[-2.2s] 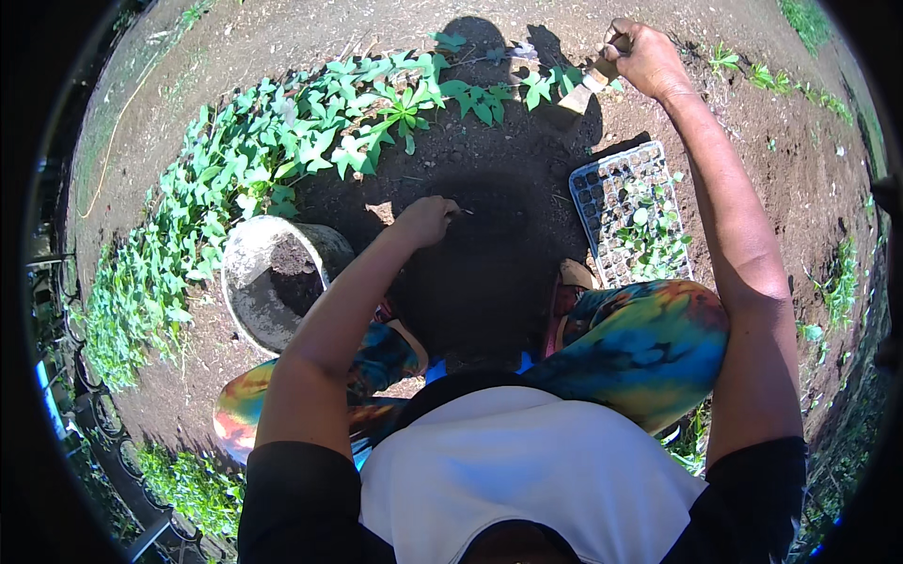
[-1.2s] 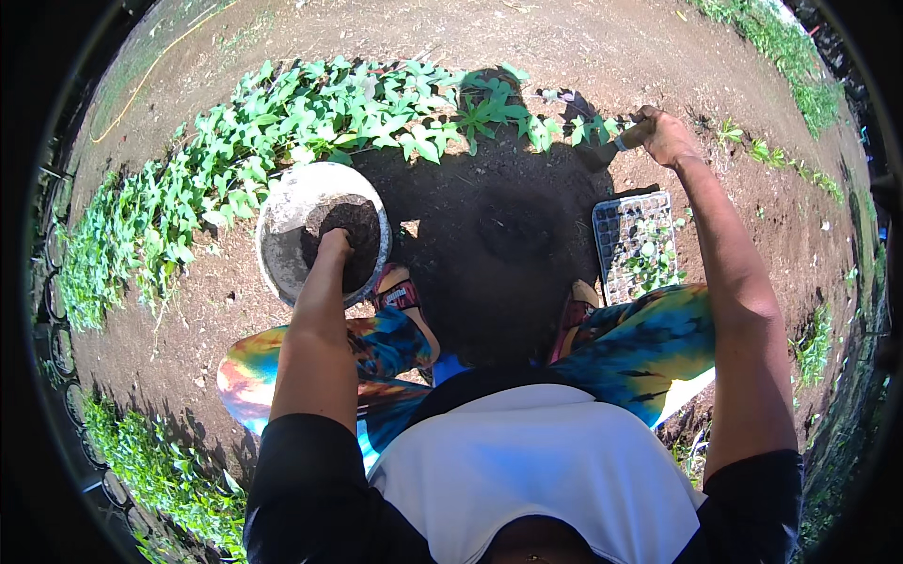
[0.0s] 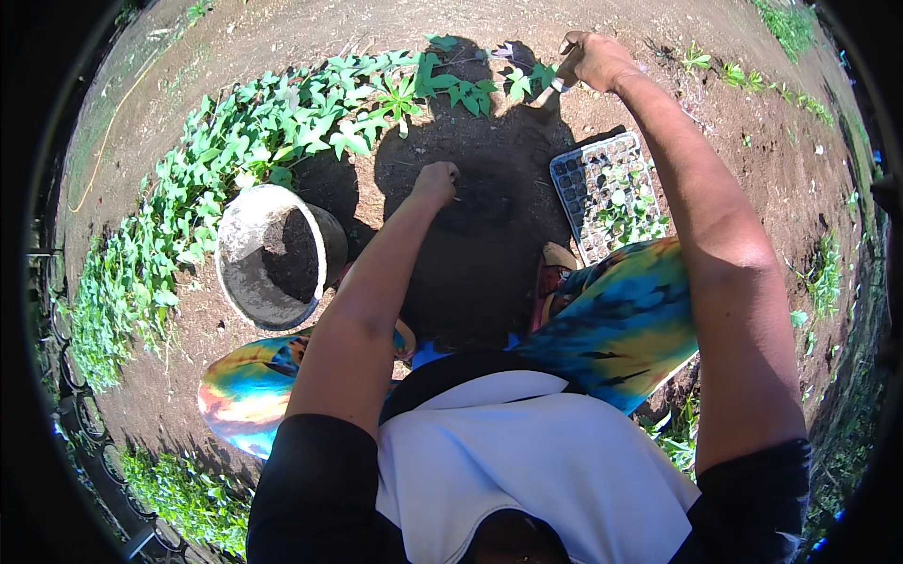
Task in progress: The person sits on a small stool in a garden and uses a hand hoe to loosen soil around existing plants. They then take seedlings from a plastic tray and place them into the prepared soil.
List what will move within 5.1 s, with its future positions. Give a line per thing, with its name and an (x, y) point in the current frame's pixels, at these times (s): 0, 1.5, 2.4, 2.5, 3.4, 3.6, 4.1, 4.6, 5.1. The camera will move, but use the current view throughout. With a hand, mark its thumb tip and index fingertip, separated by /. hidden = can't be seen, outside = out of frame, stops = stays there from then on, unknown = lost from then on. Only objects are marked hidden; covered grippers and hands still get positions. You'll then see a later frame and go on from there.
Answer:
broad-bladed machete with wooden handle: (556, 87) (560, 87) (554, 91) (554, 90) (548, 95) (546, 97) (546, 98) (546, 97) (569, 162)
left hand: (453, 182)/(454, 176) (278, 187)/(282, 182) (245, 184)/(253, 173) (237, 172)/(247, 158) (480, 179)/(471, 172) (469, 182)/(471, 176) (452, 181)/(457, 174) (447, 193)/(453, 190) (457, 218)/(469, 209)
right hand: (574, 67)/(572, 51) (584, 63)/(571, 41) (571, 67)/(563, 51) (569, 67)/(562, 51) (568, 65)/(562, 52) (571, 72)/(563, 57) (572, 73)/(561, 57) (567, 76)/(556, 62) (604, 222)/(593, 197)

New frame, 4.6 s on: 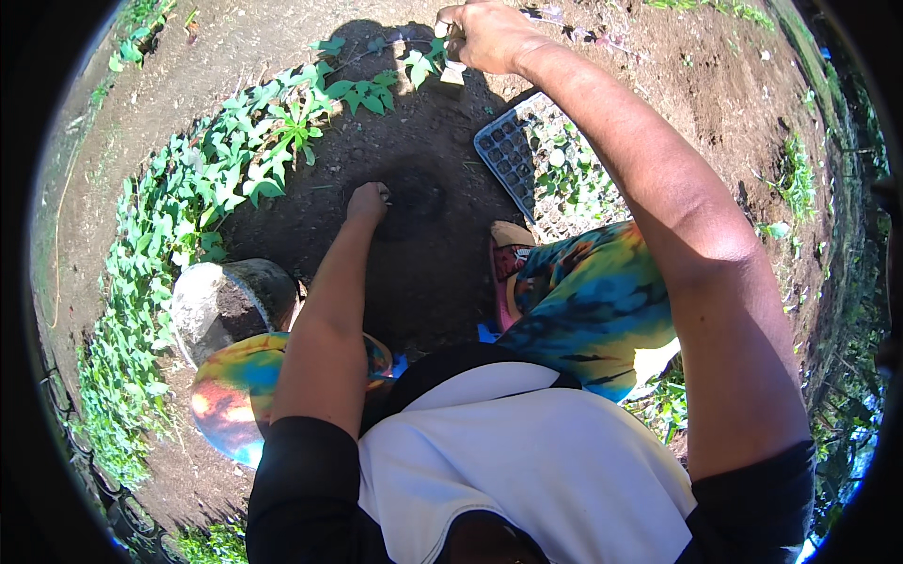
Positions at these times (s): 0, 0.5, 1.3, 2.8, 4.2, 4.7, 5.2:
broad-bladed machete with wooden handle: (453, 70) (496, 130) (508, 205) stops
plastic seedling tray: (547, 164) (547, 164) (547, 164) (567, 174) (483, 116) stops
left hand: (379, 199)/(384, 193) (397, 221)/(406, 207) (433, 206)/(435, 188) (533, 197)/(533, 196) (426, 126)/(432, 130) (443, 125)/(444, 126) (440, 130)/(442, 130)
right hand: (461, 48)/(445, 35) (544, 195)/(526, 170) (571, 222)/(573, 216) (626, 178)/(628, 181) (544, 150)/(545, 149) (479, 155)/(464, 130) (493, 148)/(485, 128)

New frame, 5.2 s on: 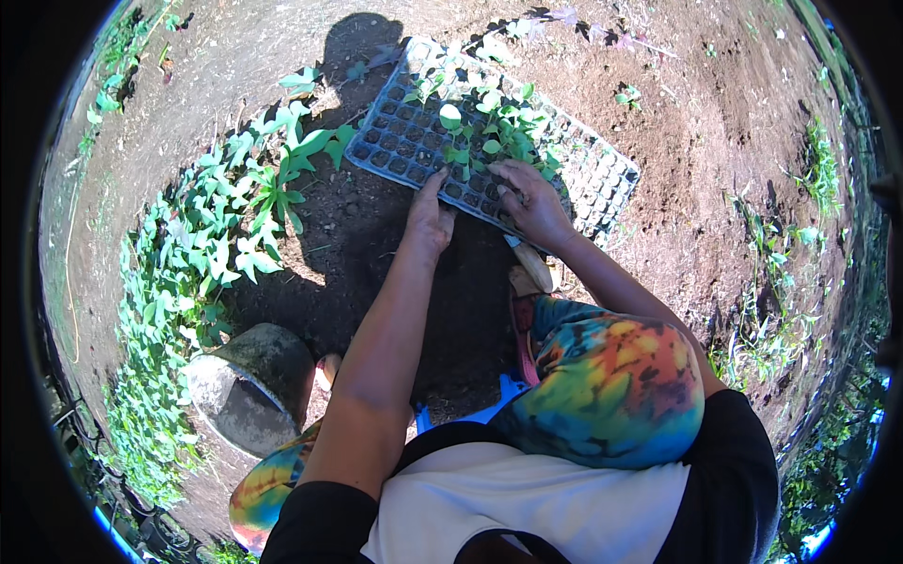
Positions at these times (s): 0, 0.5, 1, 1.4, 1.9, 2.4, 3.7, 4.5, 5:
plastic seedling tray: (491, 144) (496, 147) (497, 147) (504, 147) (510, 150) (510, 150) (507, 150) (501, 154) (501, 154)
seedling clump with soil plug: hidden hidden (539, 164) (539, 164) (539, 164) (539, 163) (542, 152) (549, 122) (332, 209)
left hand: (441, 169)/(445, 165) (468, 191)/(466, 187) (482, 195)/(478, 189) (491, 189)/(491, 185) (486, 192)/(492, 189) (485, 193)/(495, 188) (490, 194)/(504, 188) (468, 236)/(447, 221) (360, 234)/(352, 211)
right hand: (504, 193)/(493, 170) (548, 175)/(545, 168) (530, 195)/(526, 185) (523, 200)/(522, 181) (525, 199)/(525, 167) (520, 196)/(515, 180) (498, 177)/(505, 168) (523, 178)/(529, 166) (373, 265)/(369, 239)

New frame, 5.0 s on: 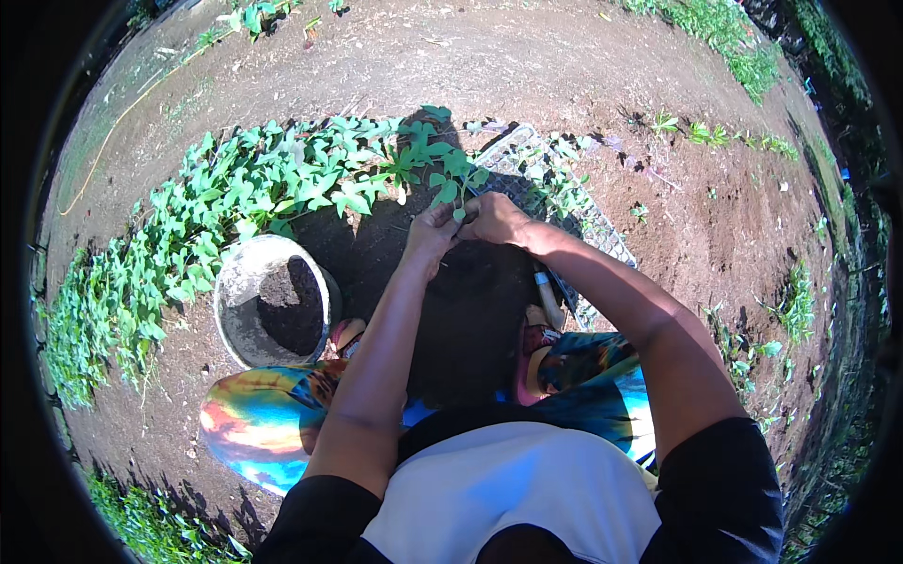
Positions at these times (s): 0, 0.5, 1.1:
seedling clump with soil plug: (457, 188) (457, 242) (447, 251)
left hand: (460, 216)/(456, 202) (451, 265)/(449, 258) (446, 272)/(445, 267)
right hand: (462, 237)/(464, 222) (450, 279)/(456, 266) (452, 282)/(451, 273)

